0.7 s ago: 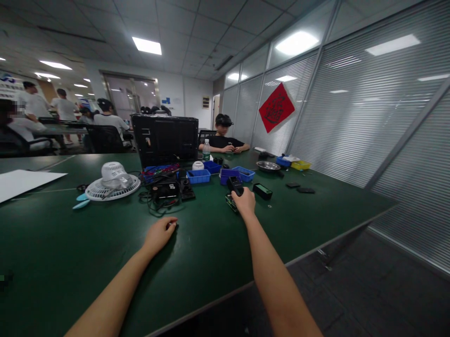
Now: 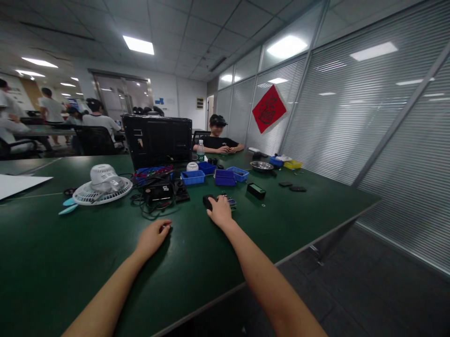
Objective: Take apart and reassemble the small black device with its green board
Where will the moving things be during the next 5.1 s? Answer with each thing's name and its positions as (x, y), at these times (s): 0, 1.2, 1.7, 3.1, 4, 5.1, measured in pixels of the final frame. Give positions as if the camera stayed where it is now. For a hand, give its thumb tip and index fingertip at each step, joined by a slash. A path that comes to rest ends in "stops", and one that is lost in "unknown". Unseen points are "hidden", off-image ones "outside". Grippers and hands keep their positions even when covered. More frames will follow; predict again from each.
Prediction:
small black plastic casing: (210, 201) (205, 208) stops
green circuit board: (230, 203) (226, 199) (229, 203) (214, 194) (207, 204) (207, 205)
left hand: (169, 226)/(171, 224) (208, 219)/(209, 212) (201, 222)/(202, 212) (207, 227)/(207, 212) (207, 228)/(204, 212) (207, 228)/(207, 219)
right hand: (209, 210)/(210, 199) (224, 201)/(229, 204) (234, 196)/(238, 201) (216, 197)/(219, 200) (208, 207)/(214, 207) (207, 209)/(214, 207)

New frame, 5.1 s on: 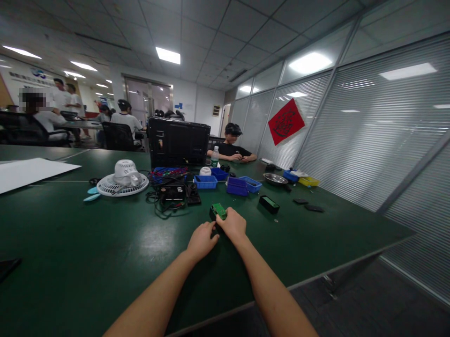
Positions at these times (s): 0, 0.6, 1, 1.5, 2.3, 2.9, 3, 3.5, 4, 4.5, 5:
small black plastic casing: (217, 216) (216, 216) (217, 217) (208, 218) (201, 218) (154, 223) (143, 222) (104, 220) (104, 221) (127, 220) (162, 225)
green circuit board: (219, 212) (219, 214) (218, 215) (210, 218) (201, 217) (154, 222) (143, 221) (104, 219) (104, 219) (127, 219) (162, 222)
left hand: (217, 236)/(217, 226) (217, 236)/(217, 226) (216, 235)/(216, 222) (212, 229)/(207, 212) (204, 228)/(199, 215) (159, 232)/(152, 221) (149, 230)/(140, 220) (116, 225)/(96, 218) (117, 221)/(87, 215) (136, 224)/(111, 215) (166, 233)/(152, 214)
right hand: (218, 216)/(226, 215) (216, 218)/(224, 211) (225, 213)/(224, 211) (212, 216)/(211, 215) (221, 211)/(218, 213) (222, 212)/(220, 215) (222, 213)/(220, 216) (220, 215)/(218, 219) (219, 217)/(216, 220) (218, 216)/(215, 220) (213, 216)/(210, 220)

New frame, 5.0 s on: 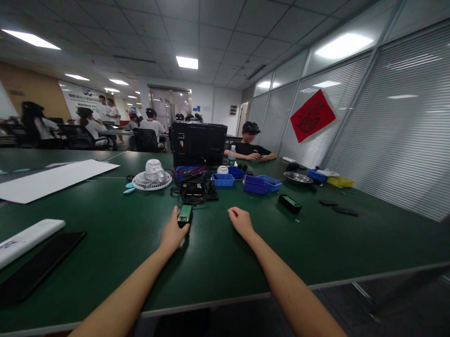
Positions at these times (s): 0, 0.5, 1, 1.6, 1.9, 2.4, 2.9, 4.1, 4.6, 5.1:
small black plastic casing: (185, 216) (209, 221) (231, 210) (237, 211) (240, 211) (247, 210) (250, 203) (231, 206) (232, 211) (228, 213)
green circuit board: (185, 213) (210, 220) hidden hidden hidden hidden (250, 211) (250, 211) (250, 210) (243, 209)
left hand: (188, 224)/(176, 206) (197, 233)/(201, 211) (196, 231)/(198, 211) (197, 231)/(198, 210) (197, 231)/(198, 211) (197, 231)/(198, 211) (197, 231)/(197, 211) (200, 230)/(203, 219) (233, 222)/(233, 208) (227, 224)/(229, 223)
right hand: (230, 211)/(227, 215) (205, 228)/(207, 213) (232, 213)/(233, 206) (236, 211)/(240, 206) (243, 207)/(244, 206) (250, 204)/(251, 207) (249, 207)/(256, 210) (230, 216)/(228, 209) (256, 203)/(258, 208) (244, 213)/(249, 210)

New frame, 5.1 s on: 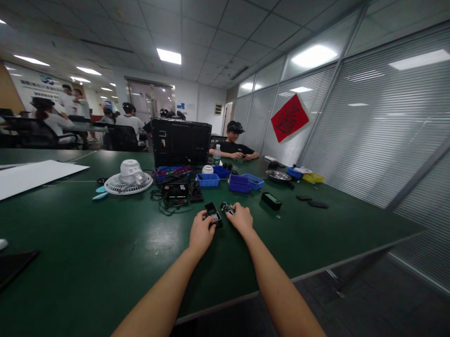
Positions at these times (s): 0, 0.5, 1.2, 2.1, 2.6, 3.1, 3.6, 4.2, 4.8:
small black plastic casing: (213, 214) (214, 216) (215, 216) (215, 215) (216, 216) (215, 214) (215, 214) (214, 216) (202, 215)
green circuit board: (228, 209) (232, 209) (226, 210) (218, 208) (218, 208) (217, 209) (216, 212) (214, 214) (203, 214)
left hand: (212, 226)/(214, 224) (213, 227)/(215, 220) (213, 226)/(215, 220) (218, 227)/(214, 214) (218, 228)/(214, 213) (217, 227)/(214, 212) (215, 227)/(212, 212) (213, 226)/(209, 208) (208, 222)/(203, 211)
right hand: (229, 213)/(234, 209) (234, 208)/(240, 213) (225, 214)/(231, 209) (218, 210)/(221, 205) (218, 211)/(222, 207) (217, 213)/(220, 209) (214, 213)/(220, 214) (218, 209)/(217, 214) (210, 213)/(208, 219)

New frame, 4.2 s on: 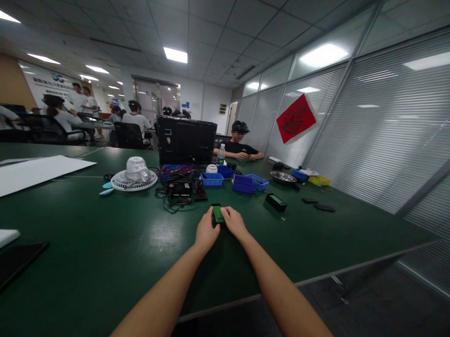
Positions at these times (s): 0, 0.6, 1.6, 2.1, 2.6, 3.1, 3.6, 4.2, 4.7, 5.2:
small black plastic casing: (217, 215) (206, 214) (179, 223) (148, 225) (111, 228) (113, 228) (155, 225) (200, 216) (212, 216) (230, 210)
green circuit board: (218, 213) (206, 213) (178, 221) (147, 224) (108, 225) (111, 225) (153, 222) (200, 213) (214, 214) hidden
left hand: (217, 226)/(212, 207) (211, 221)/(207, 210) (181, 234)/(178, 220) (149, 237)/(146, 222) (116, 233)/(101, 218) (118, 235)/(105, 229) (157, 235)/(150, 227) (205, 228)/(196, 216) (206, 237)/(209, 228) (204, 235)/(207, 229)
right hand: (222, 209)/(221, 214) (214, 213)/(211, 218) (219, 214)/(218, 218) (220, 216)/(218, 219) (217, 219)/(216, 222) (220, 212)/(219, 216) (219, 212)/(218, 217) (217, 213)/(215, 215) (214, 220)/(216, 210) (232, 209)/(235, 207)

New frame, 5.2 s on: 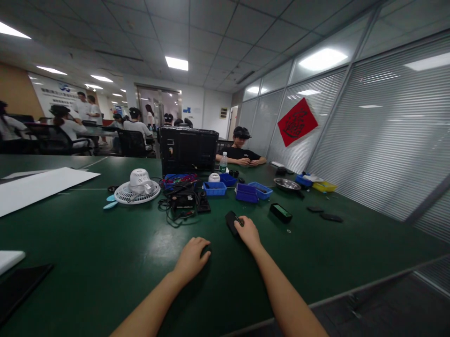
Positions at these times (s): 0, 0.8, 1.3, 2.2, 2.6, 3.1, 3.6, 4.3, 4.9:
small black plastic casing: (233, 223) (242, 222) (246, 218) (229, 217) (227, 219) (222, 225) (223, 230) stops
green circuit board: hidden hidden hidden (249, 221) (249, 221) (247, 219) (245, 219) (241, 220) (236, 222)
left hand: (208, 252)/(211, 245) (208, 254)/(212, 245) (208, 254)/(212, 246) (208, 255)/(212, 247) (208, 249)/(211, 243) (221, 241)/(223, 226) (219, 240)/(222, 240) stops
right hand: (236, 222)/(238, 219) (246, 217)/(247, 219) (245, 222)/(254, 220) (229, 230)/(224, 220) (220, 231)/(223, 218) (244, 216)/(245, 212) (244, 223)/(248, 225) (240, 228)/(246, 221) (234, 226)/(240, 226)

